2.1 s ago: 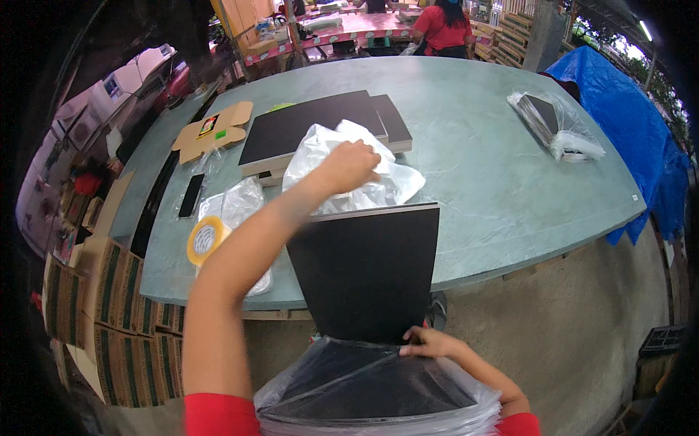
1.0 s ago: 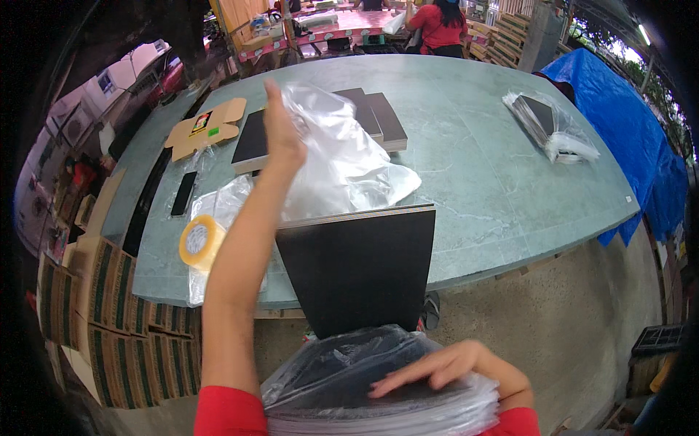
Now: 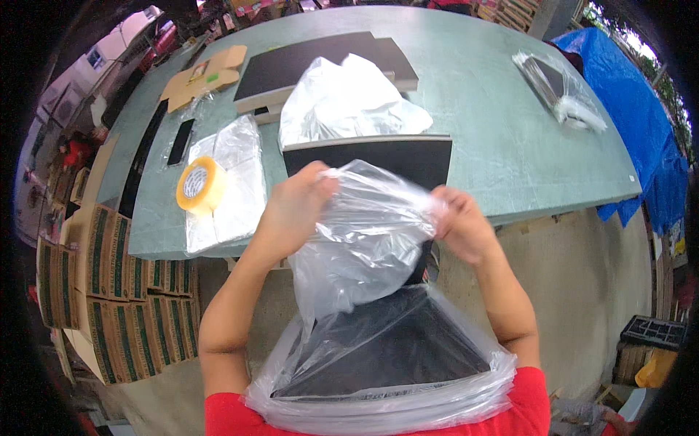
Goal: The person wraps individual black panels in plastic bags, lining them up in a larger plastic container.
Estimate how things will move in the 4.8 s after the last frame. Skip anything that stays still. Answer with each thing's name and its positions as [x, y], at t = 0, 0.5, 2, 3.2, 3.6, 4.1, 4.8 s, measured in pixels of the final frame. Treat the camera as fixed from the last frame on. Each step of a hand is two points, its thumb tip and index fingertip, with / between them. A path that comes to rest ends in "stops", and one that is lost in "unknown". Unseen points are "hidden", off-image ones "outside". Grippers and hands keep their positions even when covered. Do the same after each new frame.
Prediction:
clear plastic bag: [360, 231] [345, 219] [342, 256] [360, 230] [371, 227] [335, 227] [347, 268]
left hand: [329, 182]/[329, 189] [287, 186]/[278, 148] [368, 236]/[354, 228] [382, 253]/[361, 229] [381, 235]/[370, 224] [246, 202]/[245, 199] [348, 192]/[354, 221]
right hand: [437, 215]/[412, 213] [401, 240]/[399, 238] [411, 255]/[394, 217] [402, 226]/[400, 227] [400, 215]/[393, 219] [446, 203]/[443, 213] [407, 325]/[386, 318]

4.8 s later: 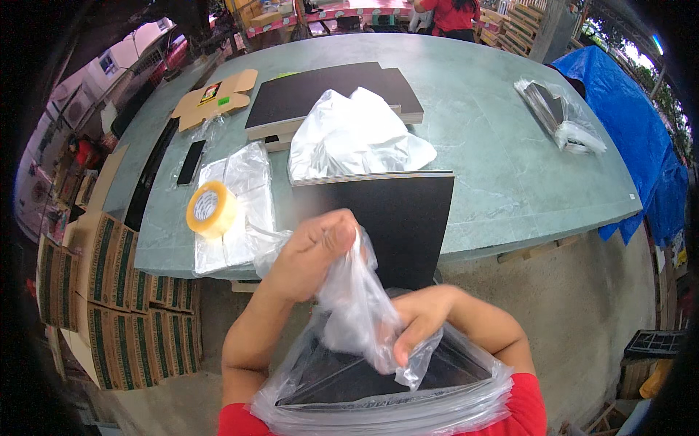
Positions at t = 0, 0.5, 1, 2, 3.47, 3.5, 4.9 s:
clear plastic bag: [352, 300] [365, 287] [363, 267] [365, 236] [378, 365] [378, 367] [362, 356]
black panel with white side: [374, 238] [374, 238] [374, 238] [371, 250] [382, 368] [383, 370] [363, 360]
left hand: [354, 232]/[359, 258] [331, 320]/[332, 318] [306, 312]/[303, 303] [270, 244]/[294, 204] [304, 339]/[312, 331] [307, 335]/[313, 327] [322, 306]/[320, 300]
right hand: [407, 352]/[387, 345] [442, 318]/[432, 301] [460, 265]/[444, 250] [472, 221]/[456, 186] [442, 317]/[434, 312] [439, 314]/[433, 310] [517, 422]/[500, 419]

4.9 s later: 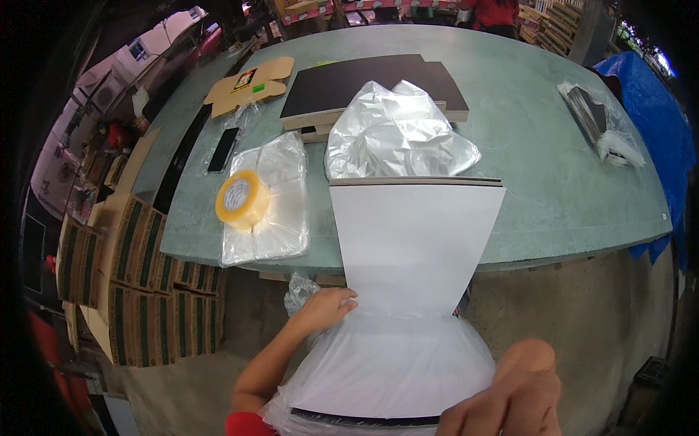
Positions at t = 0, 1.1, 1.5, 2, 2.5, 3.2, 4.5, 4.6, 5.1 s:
clear plastic bag: [388, 362] [406, 375] [406, 375] [406, 375] [406, 375] [406, 375] [406, 375] [406, 375] hidden
clear plastic bag: [395, 136] [402, 280] [399, 284] [406, 278] [429, 281] [413, 314] [409, 322] [411, 340] [403, 363]
black panel with white side: [388, 365] [407, 374] [407, 374] [407, 374] [407, 374] [407, 374] [407, 374] [407, 374] hidden
black panel with white side: [411, 249] [411, 249] [411, 249] [411, 249] [411, 249] [411, 249] [409, 322] [411, 340] [403, 367]
left hand: [352, 305]/[351, 298] [418, 248]/[430, 216] [375, 242]/[372, 242] [346, 265]/[343, 260] [416, 296]/[417, 284] [374, 302]/[376, 308] [326, 313]/[341, 303] [335, 318]/[343, 311] [363, 415]/[389, 403]
right hand: outside [400, 291]/[402, 285] [444, 330]/[438, 302] [431, 277]/[434, 284] [440, 290]/[446, 286] [462, 353]/[437, 358] [491, 313]/[479, 305] [477, 314]/[467, 308] [468, 404]/[413, 398]

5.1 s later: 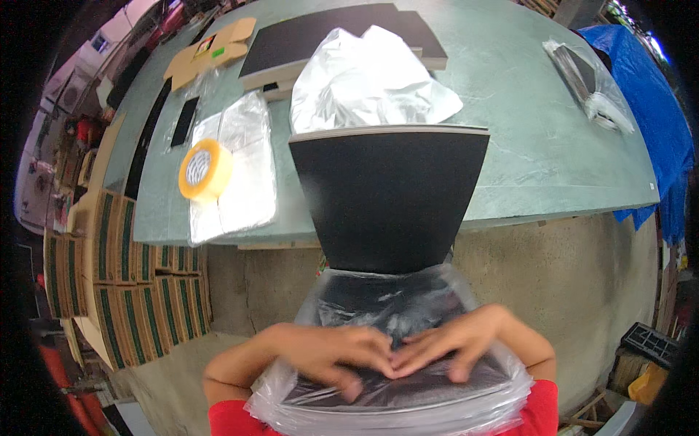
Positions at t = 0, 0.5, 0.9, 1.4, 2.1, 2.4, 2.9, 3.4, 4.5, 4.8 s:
clear plastic bag: [369, 87] [384, 86] [391, 91] [368, 59] [382, 230] [373, 217] [402, 223] [390, 232] [400, 256] [404, 255]
left hand: [353, 395]/[379, 379] [417, 83]/[405, 75] [399, 77]/[394, 72] [316, 5]/[321, 13] [334, 211]/[342, 226] [312, 201]/[325, 208] [402, 254]/[392, 249] [387, 236]/[370, 215] [413, 285]/[405, 264] [374, 214]/[387, 224]

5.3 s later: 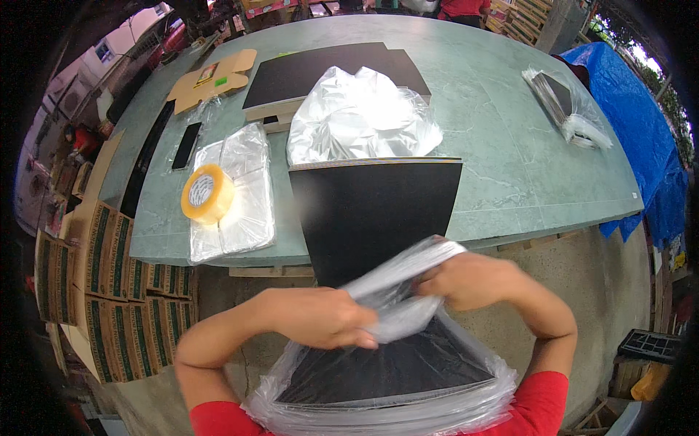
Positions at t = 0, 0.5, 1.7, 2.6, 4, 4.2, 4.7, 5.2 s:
clear plastic bag: [399, 286] [369, 258] [373, 207] [385, 329] [381, 344] stops
clear plastic bag: hidden hidden hidden hidden [371, 120] [375, 120] [279, 171] [326, 245]
black panel with white side: [376, 223] [376, 223] [373, 232] [385, 329] [381, 345] stops
left hand: [363, 339]/[344, 336] [296, 270]/[296, 255] [267, 212]/[291, 164] [313, 306]/[316, 299] [299, 123]/[297, 117] [358, 77]/[356, 66] [293, 180]/[293, 158] [313, 194]/[302, 207]
right hand: [439, 301]/[426, 296] [444, 296]/[446, 286] [476, 197]/[460, 164] [434, 307]/[428, 301] [566, 360]/[529, 384] [601, 371]/[555, 404] [390, 333]/[379, 321] [360, 294]/[348, 267]

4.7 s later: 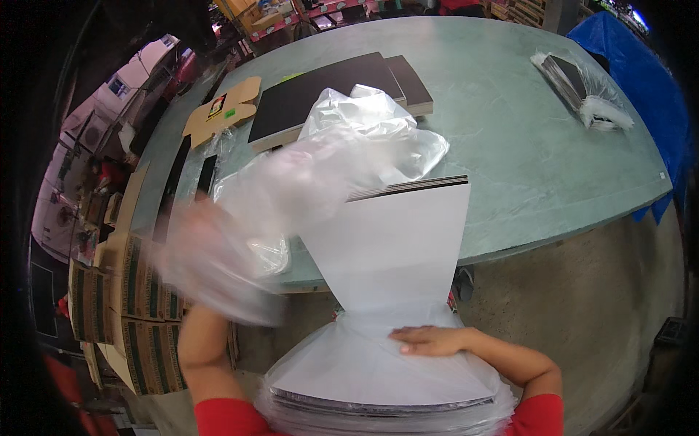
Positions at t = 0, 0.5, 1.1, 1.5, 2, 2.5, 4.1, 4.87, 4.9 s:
clear plastic bag: [268, 213] [329, 271] [372, 281] [342, 256] [343, 303] [402, 279] [389, 362] [396, 355] [396, 355]
black panel with white side: [390, 249] [390, 249] [390, 249] [390, 249] [390, 249] [390, 249] [390, 365] [396, 357] [396, 357]
left hand: [284, 219]/[284, 196] [309, 227]/[303, 238] [361, 297]/[352, 292] [296, 265]/[299, 261] [303, 254]/[322, 256] [336, 329]/[321, 322] [364, 397]/[389, 382] [381, 139]/[377, 135] [379, 136]/[376, 134]
right hand: [402, 351]/[395, 338] [363, 317]/[354, 290] [376, 282]/[386, 285] [385, 294]/[386, 290] [363, 338]/[367, 346] [462, 310]/[459, 285] [421, 394]/[383, 379] [401, 343]/[395, 329] [401, 342]/[395, 329]

